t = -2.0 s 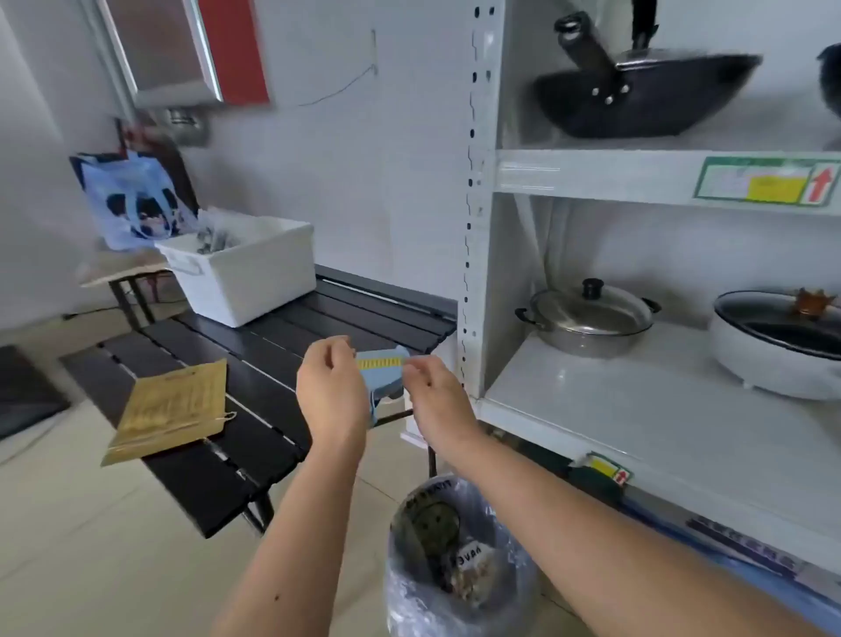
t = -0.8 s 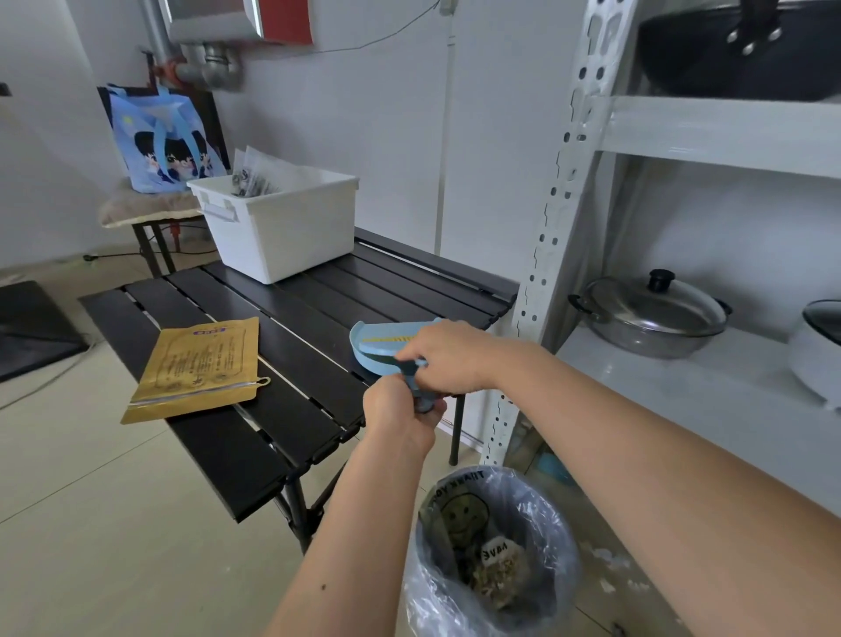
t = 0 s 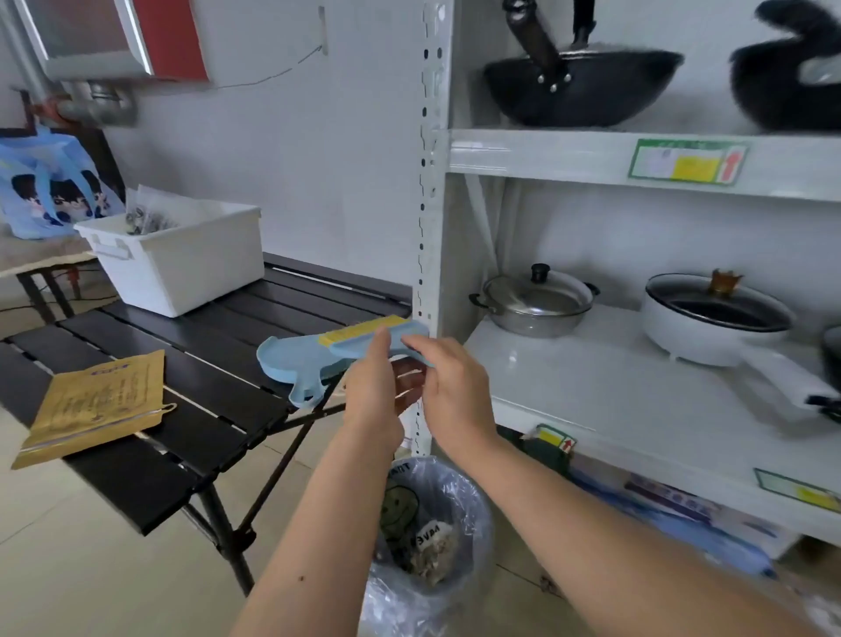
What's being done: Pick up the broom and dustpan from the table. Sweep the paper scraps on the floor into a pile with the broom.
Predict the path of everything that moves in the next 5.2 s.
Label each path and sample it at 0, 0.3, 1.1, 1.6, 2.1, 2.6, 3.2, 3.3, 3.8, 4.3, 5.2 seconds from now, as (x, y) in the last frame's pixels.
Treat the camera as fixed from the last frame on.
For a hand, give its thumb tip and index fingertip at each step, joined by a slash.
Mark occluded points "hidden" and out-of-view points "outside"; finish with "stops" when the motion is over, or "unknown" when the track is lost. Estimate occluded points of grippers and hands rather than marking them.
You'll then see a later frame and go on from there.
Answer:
small blue broom with yellow bristles: (371, 338) (486, 371) (596, 498) (598, 521) (557, 494) (540, 505) (568, 525) (541, 516) (594, 556) (559, 496) (574, 555)
left hand: (389, 332)/(415, 345) (492, 389)/(508, 397) (569, 422)/(558, 395) (594, 427)/(582, 413) (589, 429)/(583, 412) (589, 430)/(581, 412) (589, 430)/(581, 411) (590, 430)/(582, 412) (590, 428)/(579, 411) (589, 430)/(580, 413) (652, 447)/(648, 435)
right hand: (435, 366)/(406, 330) (508, 447)/(510, 379) (626, 538)/(614, 511) (630, 552)/(618, 532) (575, 512)/(568, 506) (551, 512)/(546, 506) (603, 553)/(586, 524) (574, 539)/(557, 513) (638, 581)/(612, 551) (579, 510)/(575, 490) (613, 577)/(589, 548)

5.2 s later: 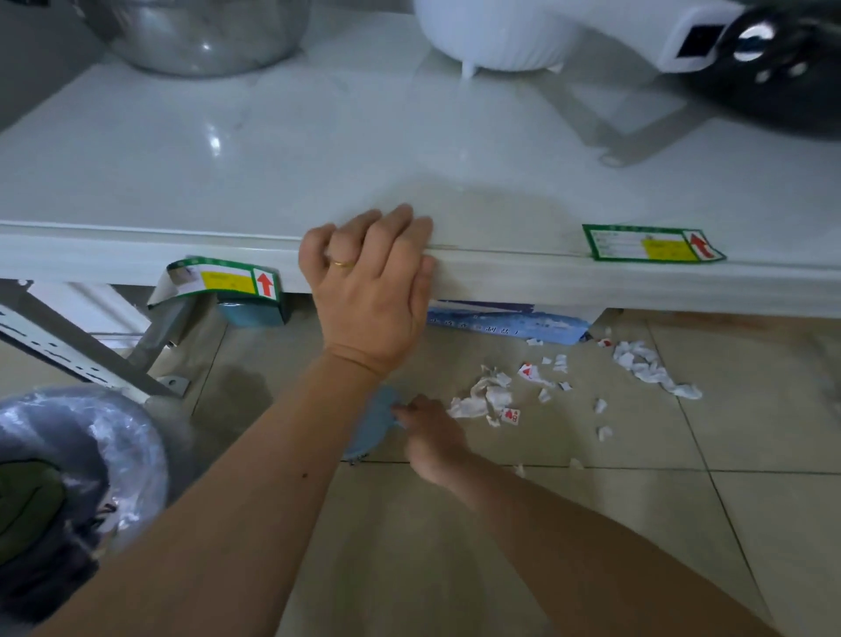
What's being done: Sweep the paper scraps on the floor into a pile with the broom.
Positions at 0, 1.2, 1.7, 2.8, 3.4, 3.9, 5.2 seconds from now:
small blue broom with yellow bristles: (372, 420) (443, 374) (497, 389) (555, 376) (642, 336) (622, 348) (602, 386)
left hand: (419, 240)/(418, 219) (496, 230)/(485, 216) (496, 243)/(484, 216) (660, 216)/(616, 210) (642, 218)/(615, 206) (648, 219)/(620, 207) (651, 217)/(620, 208)
right hand: (421, 429)/(393, 400) (490, 389)/(464, 359) (530, 396)/(522, 374) (579, 394)/(578, 381) (660, 357)/(657, 349) (637, 362)/(632, 364) (622, 396)/(617, 402)

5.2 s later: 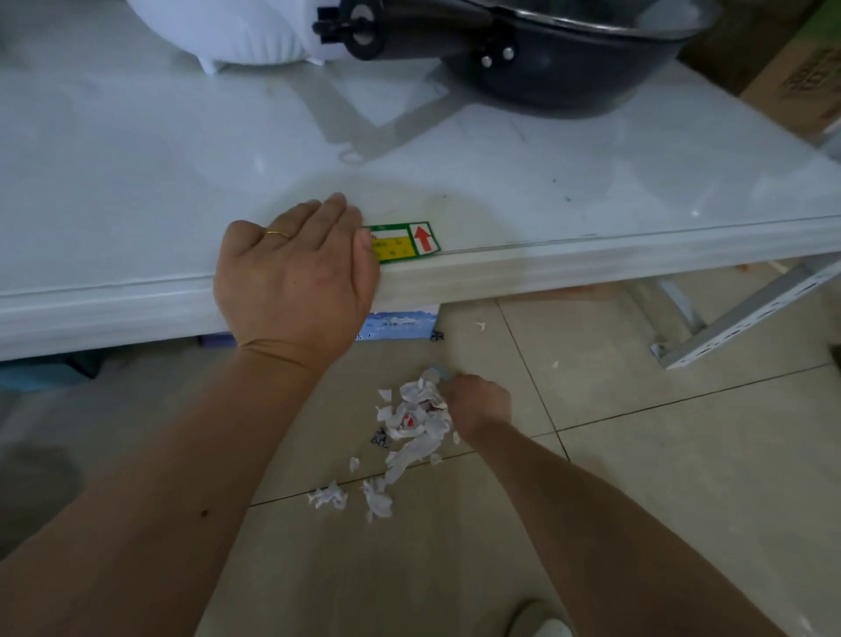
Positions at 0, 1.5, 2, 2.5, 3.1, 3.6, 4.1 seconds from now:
small blue broom with yellow bristles: (442, 377) (462, 343) (472, 351) (449, 326) (438, 374) (423, 403) (458, 438)
left hand: (353, 217)/(347, 207) (351, 216)/(345, 209) (353, 215)/(344, 207) (356, 220)/(347, 208) (353, 214)/(346, 208) (353, 217)/(345, 209) (359, 243)/(345, 220)
right hand: (457, 384)/(459, 388) (464, 364)/(462, 350) (475, 364)/(475, 352) (473, 334)/(469, 330) (468, 374)/(459, 369) (438, 409)/(442, 408) (472, 451)/(467, 450)

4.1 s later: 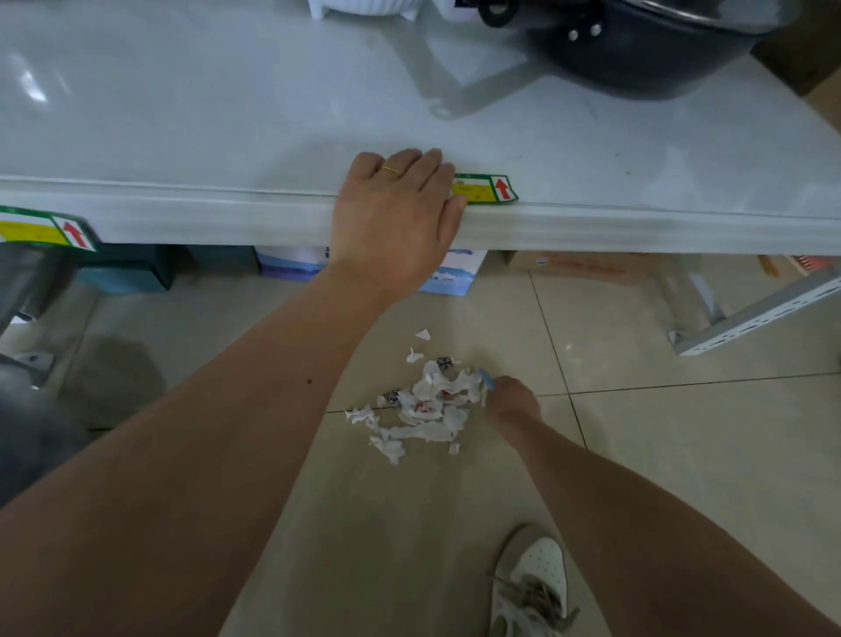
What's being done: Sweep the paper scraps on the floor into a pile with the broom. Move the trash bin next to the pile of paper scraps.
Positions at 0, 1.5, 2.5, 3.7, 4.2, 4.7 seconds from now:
small blue broom with yellow bristles: (485, 382) (526, 383) (524, 392) stops
trash bin with smiley plastic liner: (29, 440) (29, 440) (29, 440) outside (179, 371) (236, 349)
left hand: (451, 187)/(436, 168) (381, 260)/(390, 197) (207, 333)/(138, 248) outside (109, 406)/(23, 382) (222, 344)/(158, 309)
right hand: (497, 393)/(492, 394) (516, 417)/(514, 390) (290, 352)/(308, 289) (82, 455)/(94, 394) (281, 376)/(289, 335) (331, 332)/(356, 287)

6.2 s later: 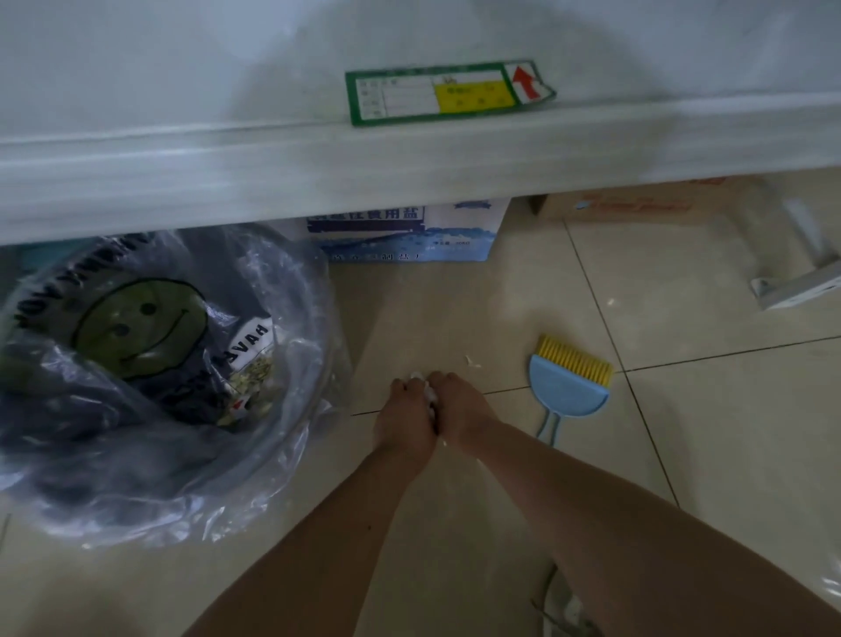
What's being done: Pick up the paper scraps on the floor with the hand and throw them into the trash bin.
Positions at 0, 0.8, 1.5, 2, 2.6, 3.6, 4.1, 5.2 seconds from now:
pile of white paper scraps: (424, 394) (275, 305) (237, 373) (220, 382) stops
few small red, white and dark paper scraps: hidden (446, 429) (446, 429) (446, 429) (446, 429) (428, 416) (421, 430) (290, 331)
left hand: (426, 399)/(417, 374) (253, 360)/(250, 313) (182, 396)/(128, 306) (367, 368)/(376, 332) (423, 435)/(414, 378) (419, 429)/(413, 408) (409, 416)/(411, 417) (245, 322)/(286, 310)
right hand: (424, 399)/(429, 386) (254, 335)/(253, 293) (202, 375)/(170, 299) (401, 345)/(398, 256) (478, 444)/(492, 401) (437, 413)/(445, 377) (420, 429)/(417, 420) (293, 322)/(304, 319)

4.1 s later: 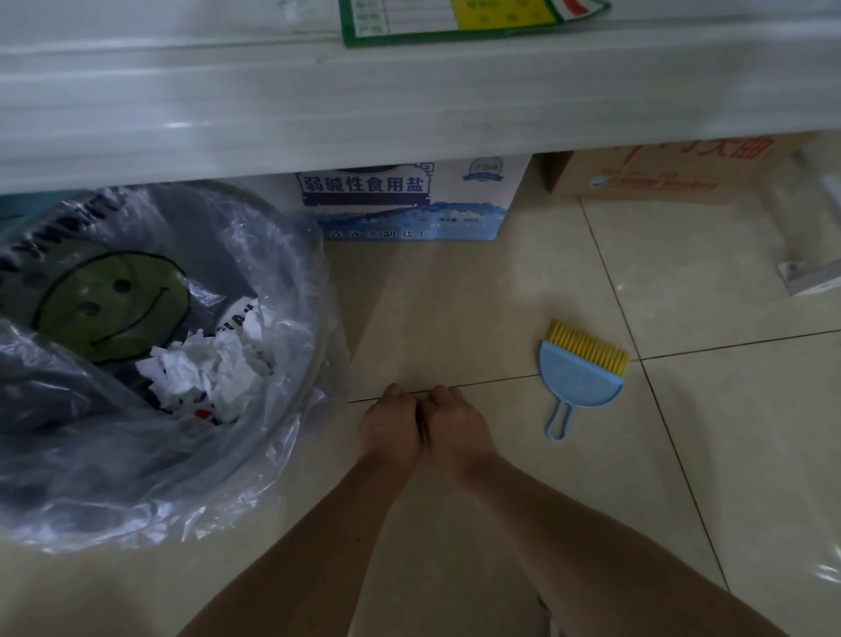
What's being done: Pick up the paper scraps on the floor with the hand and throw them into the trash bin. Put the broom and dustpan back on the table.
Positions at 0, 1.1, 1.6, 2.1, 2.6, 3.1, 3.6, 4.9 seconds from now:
trash bin with smiley plastic liner: (158, 361) (158, 361) (158, 361) (152, 364) outside outside outside hidden
few small red, white and dark paper scraps: (423, 418) (270, 311) (144, 359) hidden hidden hidden hidden hidden
left hand: (411, 403)/(413, 404) (211, 298)/(264, 284) (96, 359)/(130, 356) (78, 468)/outside outside outside outside (544, 408)/(528, 388)
right hand: (423, 417)/(419, 408) (272, 300)/(288, 297) (140, 346)/(179, 330) (254, 401)/(305, 283) (138, 472)/(174, 342) outside outside (561, 411)/(573, 404)

